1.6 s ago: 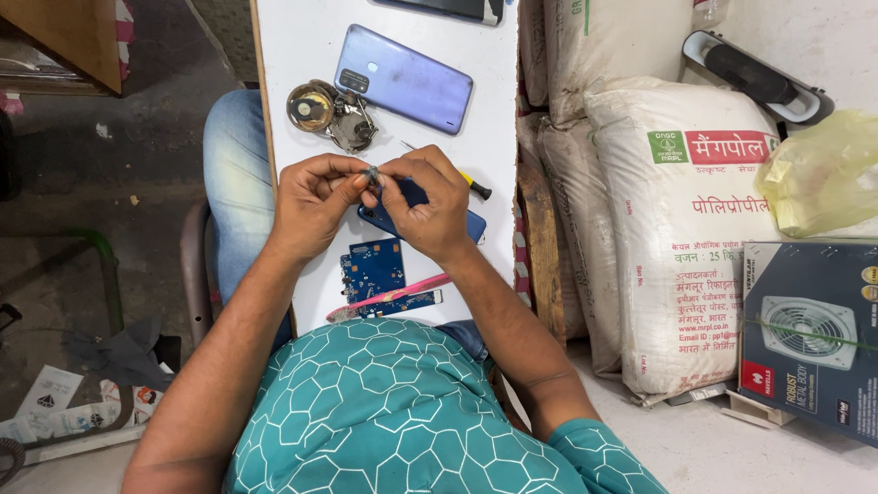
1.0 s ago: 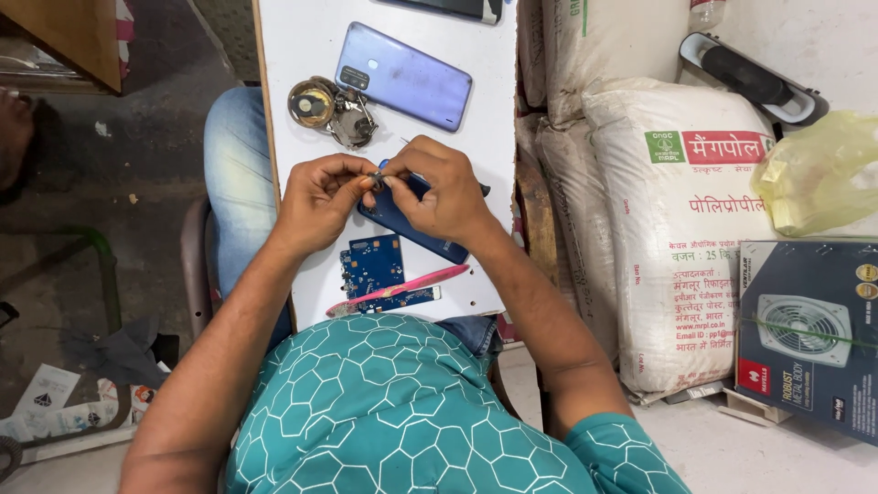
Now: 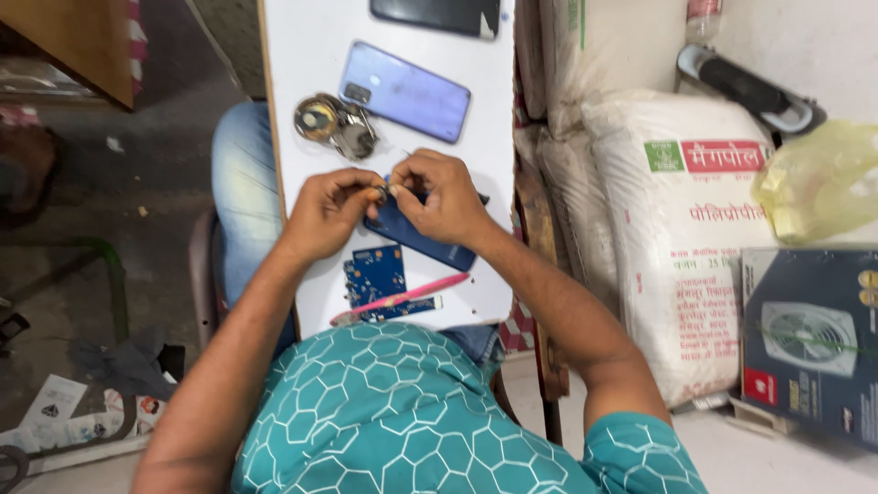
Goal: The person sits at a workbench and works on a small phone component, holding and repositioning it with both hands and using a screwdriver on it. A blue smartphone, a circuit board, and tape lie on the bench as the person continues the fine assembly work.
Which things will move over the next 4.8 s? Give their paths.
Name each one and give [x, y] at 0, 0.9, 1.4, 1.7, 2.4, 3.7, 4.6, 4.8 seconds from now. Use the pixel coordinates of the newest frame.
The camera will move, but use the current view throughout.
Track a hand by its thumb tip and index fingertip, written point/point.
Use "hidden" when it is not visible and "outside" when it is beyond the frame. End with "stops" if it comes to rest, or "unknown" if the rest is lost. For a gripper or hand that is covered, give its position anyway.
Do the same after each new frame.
small phone component: [384, 189] [388, 166] [388, 165] [389, 168] [390, 170] [386, 185] stops
left hand: [383, 190]/[392, 179] [391, 168]/[396, 161] [389, 170]/[390, 164] [391, 172]/[389, 169] [389, 175]/[390, 170] [380, 185]/[391, 174] stops
right hand: [398, 189]/[398, 184] [394, 165]/[391, 157] [395, 162]/[392, 158] [393, 164]/[391, 161] [389, 165]/[389, 162] [395, 185]/[396, 181] [396, 187]/[398, 178] [400, 190]/[403, 183]

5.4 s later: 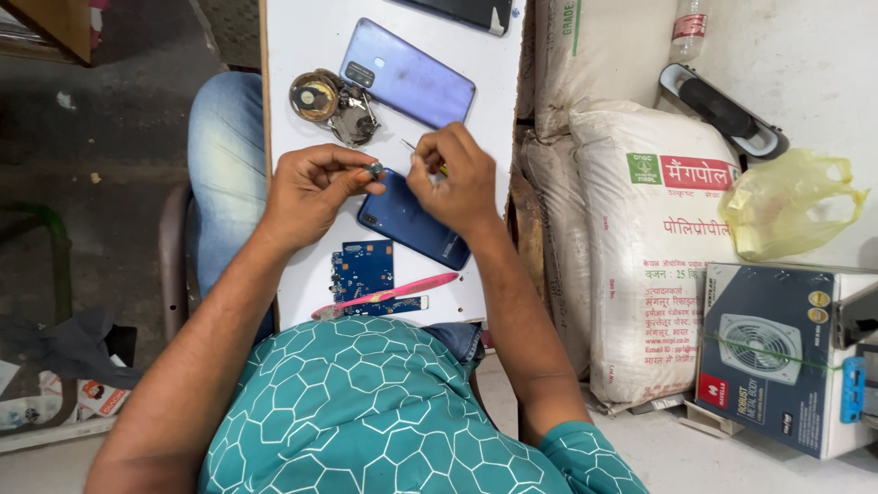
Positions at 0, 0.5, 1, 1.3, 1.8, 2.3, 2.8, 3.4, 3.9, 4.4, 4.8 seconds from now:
tiny metal clip: hidden hidden hidden hidden hidden hidden [454, 129] [417, 146] [380, 164] stops
right hand: [416, 156]/[422, 153] [431, 141]/[429, 129] [442, 150]/[437, 145] [432, 161]/[434, 156] [444, 154]/[442, 150] [444, 154]/[442, 143] [470, 153]/[461, 131] [414, 169]/[411, 161] [385, 172]/[387, 161] [393, 168]/[392, 155] [385, 169]/[386, 159]

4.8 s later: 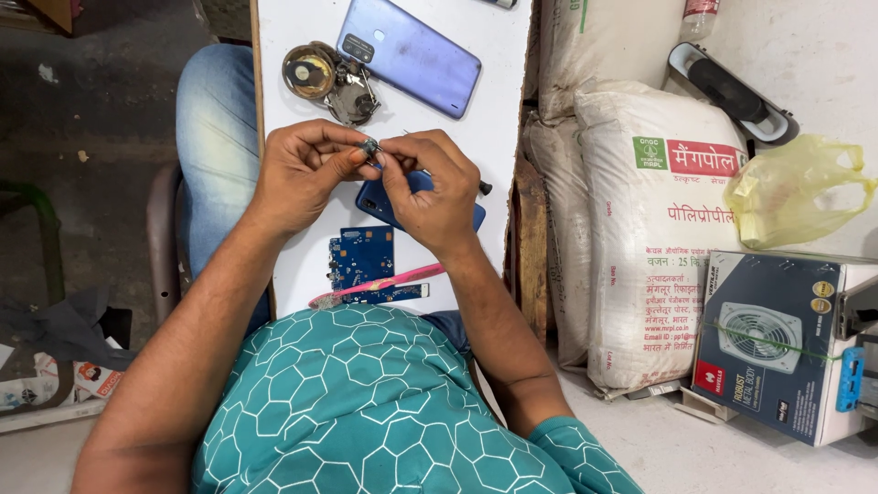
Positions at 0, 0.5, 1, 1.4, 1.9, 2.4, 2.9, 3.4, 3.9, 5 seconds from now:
left hand: [359, 153]/[367, 139] [358, 152]/[366, 138] [362, 152]/[369, 141] [361, 153]/[368, 142] [367, 146]/[374, 137] [379, 129]/[387, 122] [371, 132]/[383, 123] [370, 140]/[377, 125] [368, 144]/[378, 134] [362, 139]/[374, 129]
right hand: [384, 154]/[384, 143] [386, 152]/[387, 143] [388, 155]/[388, 144] [388, 154]/[389, 145] [385, 153]/[388, 143] [387, 135]/[387, 126] [393, 143]/[395, 132] [389, 147]/[390, 136] [388, 153]/[384, 141] [382, 143]/[385, 132]

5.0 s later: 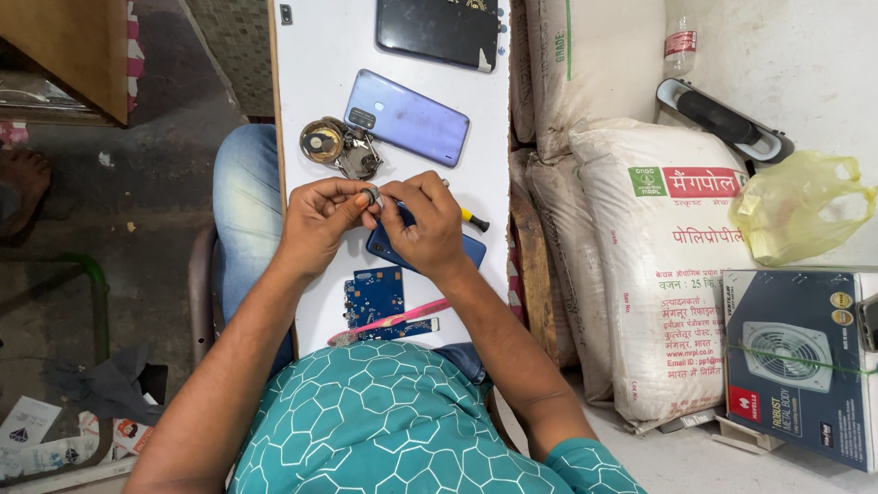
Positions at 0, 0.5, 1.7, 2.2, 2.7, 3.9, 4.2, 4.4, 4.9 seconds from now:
small phone component: [372, 196] [378, 206] [382, 202] [381, 205] [381, 201] [371, 195] [371, 196] [374, 195] [378, 218]
left hand: [369, 196]/[379, 186] [375, 201]/[386, 194] [382, 199]/[392, 190] [384, 200]/[394, 193] [381, 196]/[393, 185] [374, 193]/[382, 175] [377, 194]/[383, 176] [379, 194]/[385, 177] [370, 221]/[375, 206]
right hand: [386, 198]/[387, 189] [389, 207]/[387, 197] [392, 204]/[391, 193] [392, 201]/[389, 196] [394, 202]/[388, 191] [398, 198]/[393, 178] [396, 201]/[391, 187] [396, 200]/[391, 191] [409, 207]/[411, 201]

